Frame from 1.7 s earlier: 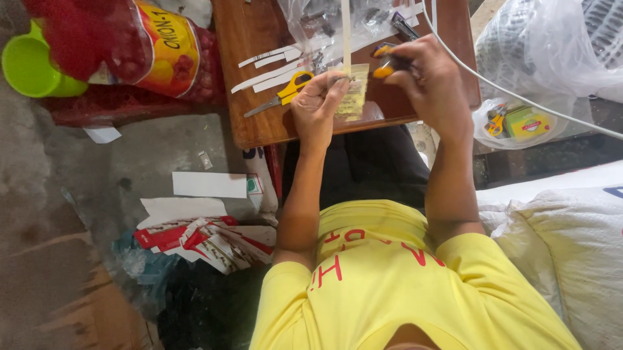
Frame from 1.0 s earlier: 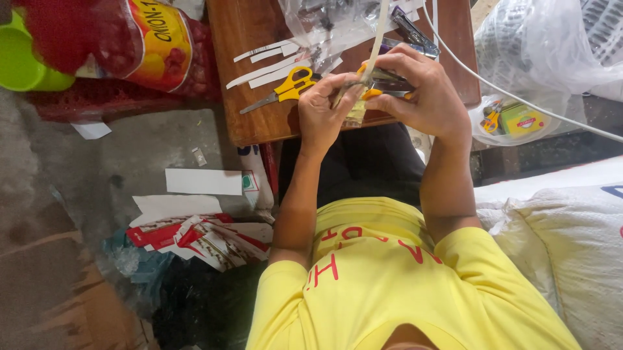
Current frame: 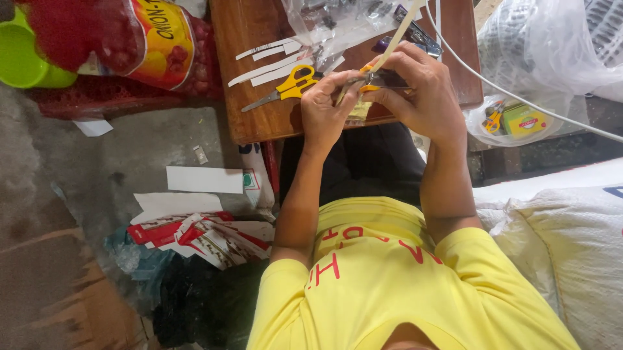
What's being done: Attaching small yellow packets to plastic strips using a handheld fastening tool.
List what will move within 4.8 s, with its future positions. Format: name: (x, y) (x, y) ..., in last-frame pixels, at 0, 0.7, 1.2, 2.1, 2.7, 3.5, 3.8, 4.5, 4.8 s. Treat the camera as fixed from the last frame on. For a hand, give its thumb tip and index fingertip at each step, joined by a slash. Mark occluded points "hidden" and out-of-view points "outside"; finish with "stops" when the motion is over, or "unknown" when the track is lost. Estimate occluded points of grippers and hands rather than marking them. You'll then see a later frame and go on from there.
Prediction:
long strip with yellow packets: (358, 97) (358, 96) (344, 82) (298, 76) (334, 82) (346, 90) (348, 87) (354, 86) (357, 90)
small clear packet with dark contents: hidden hidden hidden hidden (351, 40) (349, 56) (351, 55) (351, 60) (353, 67)
left hand: (359, 85)/(361, 73) (359, 83)/(359, 71) (336, 81)/(335, 74) (279, 67)/(275, 57) (319, 69)/(319, 69) (340, 76)/(336, 72) (341, 75)/(337, 73) (351, 76)/(349, 71) (360, 78)/(355, 69)
right hand: (365, 90)/(379, 74) (363, 81)/(369, 69) (379, 88)/(384, 51) (333, 54)/(338, 55) (359, 48)/(365, 34) (370, 41)/(363, 38) (355, 62)/(350, 47) (355, 53)/(361, 52) (350, 59)/(359, 55)

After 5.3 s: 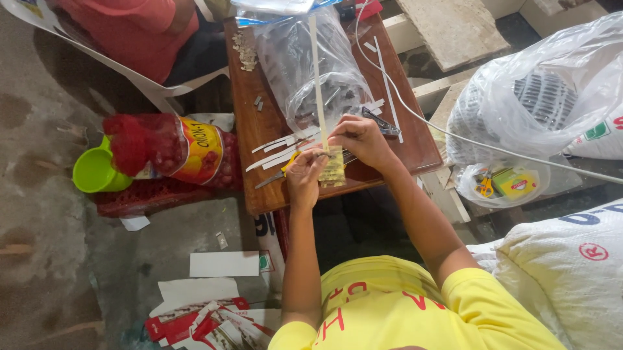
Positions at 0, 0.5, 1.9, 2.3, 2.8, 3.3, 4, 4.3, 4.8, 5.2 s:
small clear packet with dark contents: (329, 151) (321, 149) (337, 141) (336, 141) (332, 142) (332, 142) (335, 143) stops
left hand: (327, 156)/(323, 151) (317, 153)/(314, 149) (335, 154)/(334, 147) stops
right hand: (327, 141)/(331, 139) (326, 143)/(325, 145) (337, 127)/(343, 133) (335, 129)/(341, 135) (332, 130)/(343, 138) (333, 133)/(339, 139) stops

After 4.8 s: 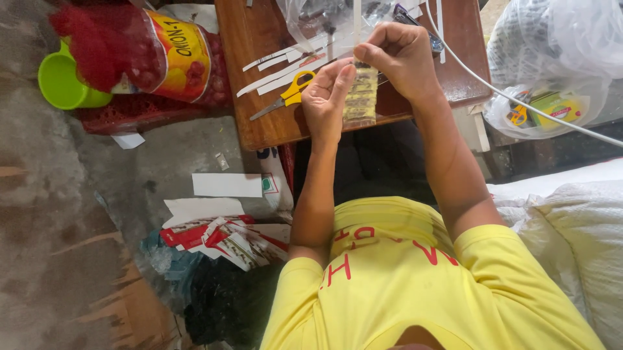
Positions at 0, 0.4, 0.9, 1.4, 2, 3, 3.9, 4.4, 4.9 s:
yellow and black stapler: (384, 74) (384, 74) (384, 74) hidden hidden (386, 76) (410, 46) (394, 61) (397, 44)
left hand: (349, 72)/(353, 63) (350, 73)/(350, 65) (343, 74)/(346, 68) (345, 75)/(347, 65) (350, 78)/(352, 68) (340, 75)/(343, 69) (343, 86)/(348, 78) (349, 84)/(354, 78) (350, 83)/(355, 75)
right hand: (355, 47)/(365, 59) (352, 51)/(364, 60) (359, 42)/(362, 49) (354, 51)/(361, 56) (350, 55)/(360, 60) (381, 86)/(377, 61) (407, 66)/(415, 28) (372, 82)/(375, 42) (372, 62)/(386, 33)

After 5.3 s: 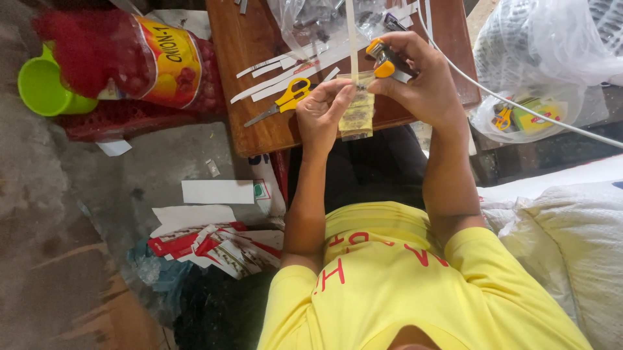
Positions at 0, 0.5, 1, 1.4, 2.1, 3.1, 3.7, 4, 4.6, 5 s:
long strip with yellow packets: (358, 100) (359, 100) (359, 100) (358, 102) (360, 111) (357, 112) (357, 100) (320, 110) (312, 101) (320, 86)
yellow and black stapler: (388, 60) (394, 56) (392, 55) (382, 71) (377, 86) (376, 84) (391, 67) (363, 91) (365, 85) (365, 85)
left hand: (348, 91)/(351, 83) (349, 91)/(352, 82) (348, 91)/(352, 83) (347, 92)/(350, 83) (357, 94)/(357, 83) (355, 93)/(354, 83) (347, 91)/(349, 82) (303, 108)/(300, 105) (284, 93)/(283, 90) (295, 74)/(295, 73)
right hand: (364, 87)/(378, 46) (373, 72)/(382, 42) (372, 71)/(381, 42) (365, 100)/(367, 56) (353, 105)/(362, 79) (355, 97)/(362, 82) (372, 84)/(375, 53) (351, 99)/(351, 66) (321, 7)/(341, 3) (320, 6)/outside

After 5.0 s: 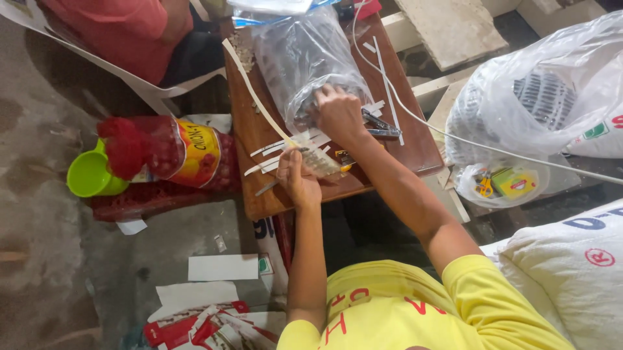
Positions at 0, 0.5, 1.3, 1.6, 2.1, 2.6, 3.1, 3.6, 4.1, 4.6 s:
long strip with yellow packets: (314, 158) (324, 161) (336, 163) (337, 164) (342, 168) (345, 180) (352, 187) (350, 177) (349, 168) (342, 168)
small clear packet with dark contents: hidden (332, 104) (332, 143) (335, 142) (339, 150) (339, 161) (347, 166) (345, 157) (350, 154) (342, 147)
left hand: (296, 151)/(296, 151) (308, 153)/(306, 153) (316, 153)/(316, 150) (323, 153)/(322, 150) (325, 155)/(325, 151) (328, 163)/(330, 165) (344, 171)/(344, 171) (333, 165)/(335, 164) (344, 158)/(342, 155) (332, 162)/(332, 159)
right hand: (313, 109)/(318, 102) (331, 102)/(331, 99) (350, 139)/(333, 136) (338, 139)/(334, 132) (343, 141)/(344, 144) (351, 155)/(348, 162) (356, 161)/(357, 167) (359, 153)/(343, 148) (354, 133)/(343, 130) (347, 136)/(350, 146)

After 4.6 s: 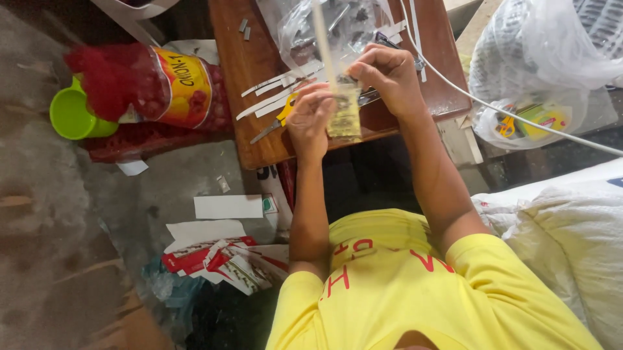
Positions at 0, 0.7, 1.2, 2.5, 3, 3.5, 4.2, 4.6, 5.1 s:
long strip with yellow packets: (344, 109) (327, 114) (339, 111) (336, 115) (335, 109) (334, 108) (336, 111) stops
yellow and black stapler: (369, 96) (369, 96) (369, 96) (369, 96) (369, 96) (369, 96) (361, 97) (364, 99) (386, 74)
small clear packet with dark contents: (345, 82) (348, 76) (341, 86) (335, 92) (335, 90) hidden hidden hidden hidden
left hand: (332, 101)/(332, 96) (306, 98)/(305, 94) (330, 100)/(330, 93) (330, 95)/(328, 86) (327, 94)/(328, 88) (325, 91)/(325, 91) (329, 92)/(328, 89) stops
right hand: (351, 66)/(354, 80) (352, 58)/(356, 74) (338, 73)/(339, 71) (325, 78)/(331, 80) (339, 78)/(341, 76) (357, 77)/(353, 78) (350, 114)/(348, 82) (354, 114)/(355, 90) (365, 90)/(377, 60)

